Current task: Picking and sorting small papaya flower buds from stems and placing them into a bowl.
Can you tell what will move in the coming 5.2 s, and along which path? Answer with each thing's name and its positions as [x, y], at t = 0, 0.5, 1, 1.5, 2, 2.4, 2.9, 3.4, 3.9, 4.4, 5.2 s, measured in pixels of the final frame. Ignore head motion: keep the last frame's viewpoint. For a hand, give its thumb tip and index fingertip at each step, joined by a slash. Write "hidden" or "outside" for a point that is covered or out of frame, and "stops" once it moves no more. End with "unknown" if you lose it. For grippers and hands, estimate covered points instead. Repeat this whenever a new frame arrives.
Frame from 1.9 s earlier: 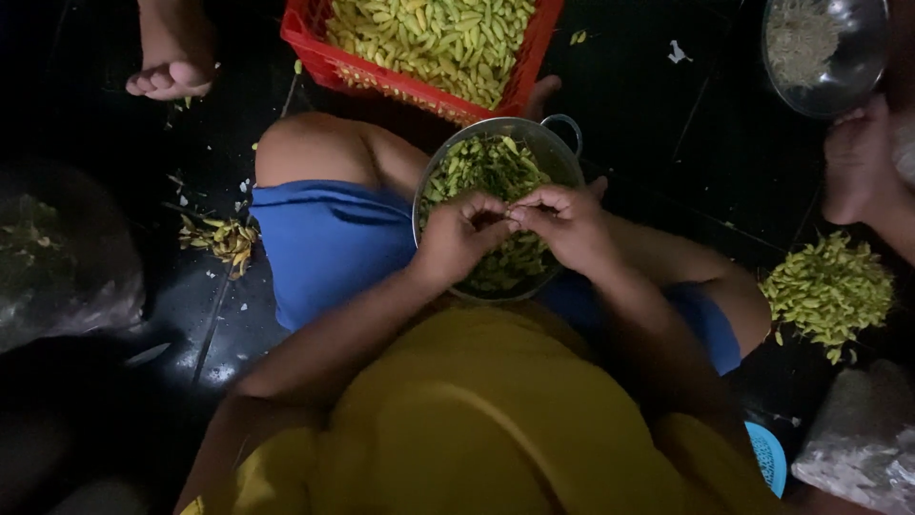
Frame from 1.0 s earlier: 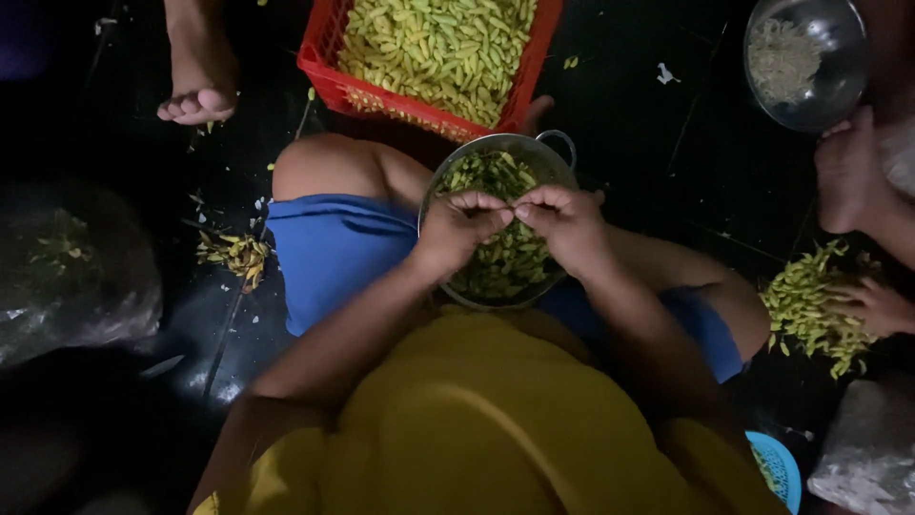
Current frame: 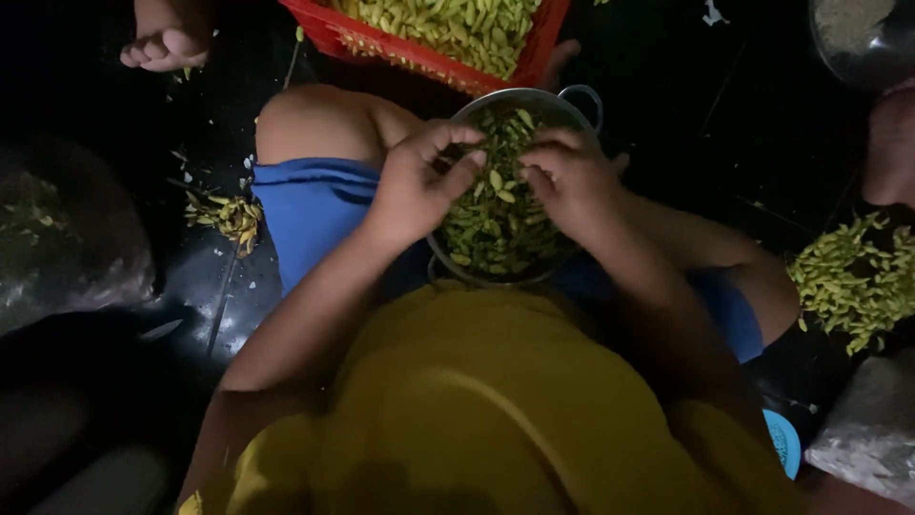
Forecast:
handful of pale green flower buds: hidden [514, 190] [504, 188] [498, 181] [492, 173] [481, 178] [491, 183] [485, 185] [479, 186] [477, 177] [450, 178]
left hand: [477, 159]/[475, 136] [499, 201]/[491, 170] [494, 178]/[495, 178] [480, 178]/[477, 174] [488, 191]/[490, 172] [481, 178]/[475, 161] [488, 174]/[488, 180] [462, 169]/[469, 165] [486, 189]/[482, 179] [470, 176]/[470, 164] [457, 160]/[471, 147]
right hand: [525, 170]/[523, 161] [515, 194]/[518, 179] [527, 203]/[522, 201] [513, 186]/[515, 176] [525, 178]/[521, 177] [496, 203]/[500, 191] [503, 205]/[498, 196] [502, 198]/[501, 191] [493, 189]/[486, 182] [496, 193]/[498, 184] [499, 202]/[480, 194]

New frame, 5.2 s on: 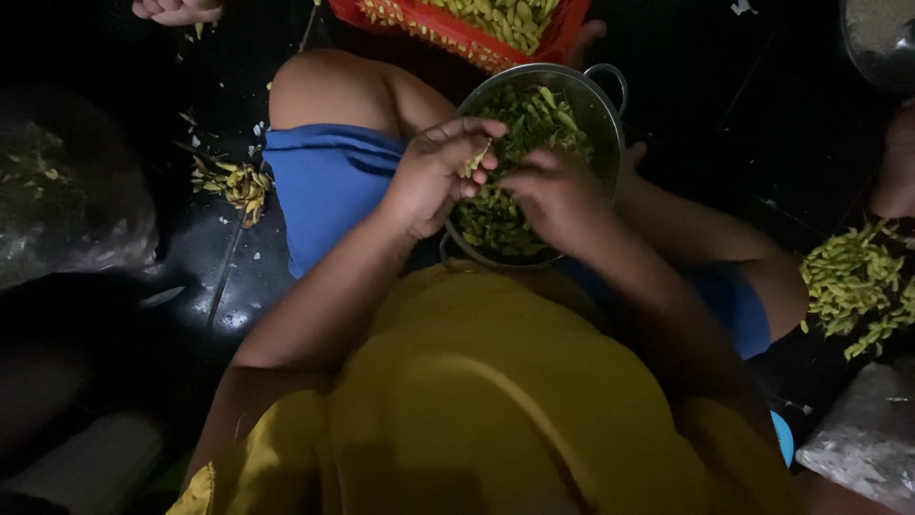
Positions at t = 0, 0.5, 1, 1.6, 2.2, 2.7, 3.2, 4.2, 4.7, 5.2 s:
handful of pale green flower buds: [473, 162] hidden hidden [511, 162] [481, 168] [507, 157] [482, 166] hidden hidden hidden
left hand: [482, 143]/[497, 130] [502, 162]/[499, 160] [518, 168]/[511, 162] [503, 146]/[504, 156] [485, 138]/[490, 134] [509, 158]/[494, 135] [494, 140]/[500, 141] outside [559, 183]/[551, 144] [520, 154]/[528, 129]
right hand: [520, 190]/[501, 181] [511, 184]/[519, 182] [535, 173]/[541, 167] [529, 174]/[529, 182] [514, 178]/[514, 167] [530, 165]/[534, 157] [514, 209]/[511, 189] [544, 220]/[534, 211] [567, 171]/[565, 164] [544, 193]/[542, 174]

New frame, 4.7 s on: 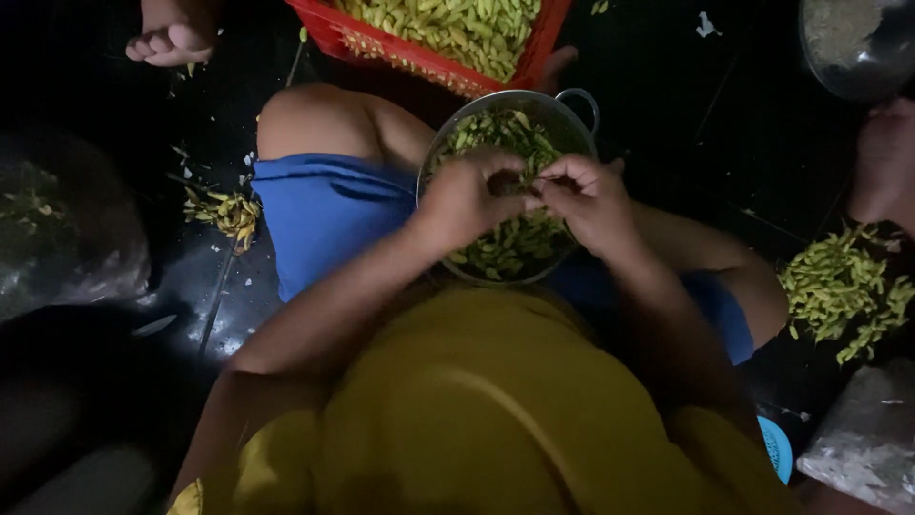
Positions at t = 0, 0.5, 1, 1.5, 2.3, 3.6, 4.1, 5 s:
handful of yellow-green flower buds: hidden [499, 179] [517, 202] [493, 181] [514, 188] [470, 159] [512, 193] [492, 196]
left hand: [533, 199]/[524, 164] [496, 174]/[503, 151] [521, 209]/[510, 189] [478, 166]/[487, 154] [512, 199]/[510, 189] [469, 144]/[479, 137] [510, 218]/[502, 194] [472, 187]/[478, 179]
right hand: [544, 187]/[541, 181] [522, 209]/[519, 192] [526, 196]/[524, 190] [510, 209]/[499, 192] [531, 172]/[530, 182] [495, 211]/[495, 197] [519, 183]/[529, 179] [503, 210]/[508, 191]

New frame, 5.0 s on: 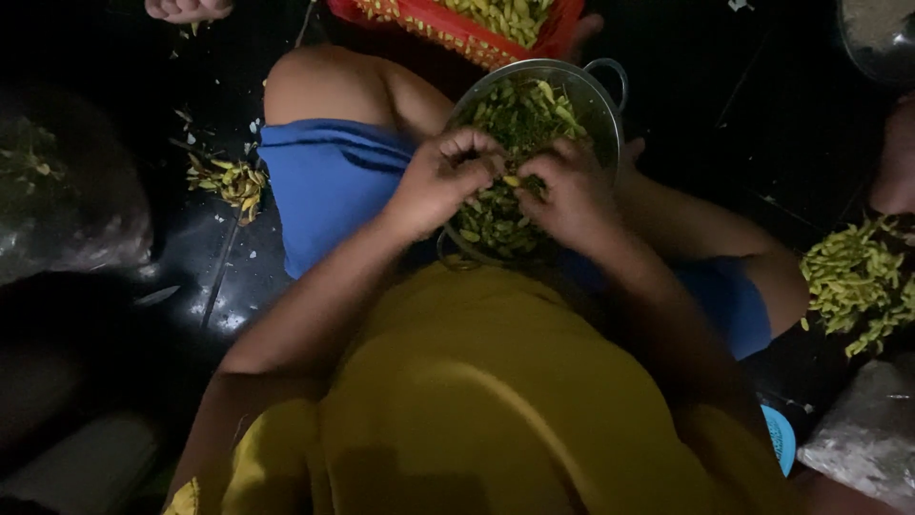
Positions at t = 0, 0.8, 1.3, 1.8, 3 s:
handful of yellow-green flower buds: [509, 177] [512, 126] hidden hidden hidden
left hand: [489, 167]/[495, 159] [522, 132]/[515, 126] [580, 3]/outside [530, 180]/[534, 163] [513, 151]/[511, 159]
right hand: [518, 193]/[525, 173] [534, 183]/[529, 178] [503, 177]/[508, 173] [564, 155]/[561, 155] [531, 171]/[528, 178]

